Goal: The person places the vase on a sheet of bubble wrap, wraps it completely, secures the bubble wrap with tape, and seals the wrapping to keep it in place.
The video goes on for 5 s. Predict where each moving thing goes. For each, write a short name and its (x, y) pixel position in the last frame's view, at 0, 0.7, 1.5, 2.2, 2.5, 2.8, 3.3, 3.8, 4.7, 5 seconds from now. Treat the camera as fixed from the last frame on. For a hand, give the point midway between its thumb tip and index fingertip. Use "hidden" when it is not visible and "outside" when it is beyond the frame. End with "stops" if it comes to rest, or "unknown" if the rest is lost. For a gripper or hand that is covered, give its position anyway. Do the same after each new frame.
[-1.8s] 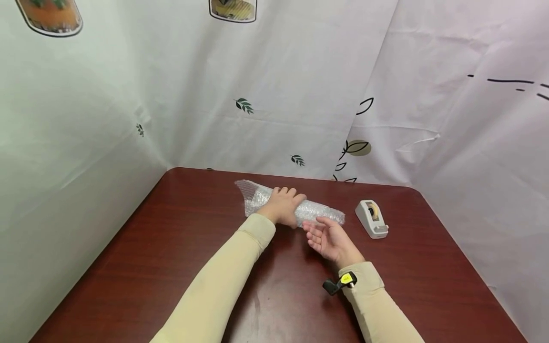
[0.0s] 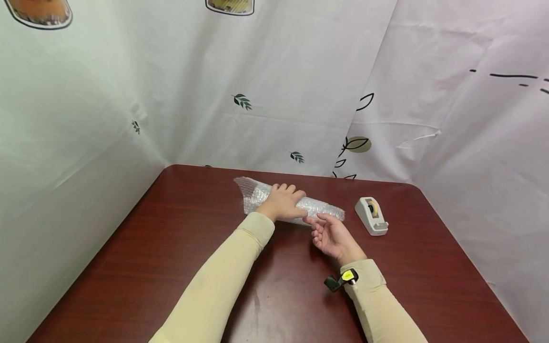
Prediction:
left hand: (303, 205) (303, 206) (304, 205) (304, 205) (304, 205) (304, 205) (304, 195) (303, 193) (287, 191) (285, 192)
right hand: (308, 218) (309, 219) (296, 226) (298, 228) (297, 230) (297, 227) (297, 221) (301, 215) (302, 210) (303, 209)

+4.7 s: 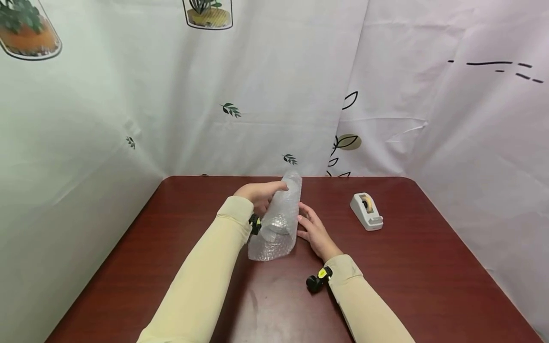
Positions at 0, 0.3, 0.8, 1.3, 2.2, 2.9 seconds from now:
bubble-wrapped glass vase: (281, 215) (284, 216) (286, 217) (290, 216) (288, 208) (287, 202)
left hand: (279, 192) (276, 193) (273, 197) (270, 206) (274, 202) (275, 201)

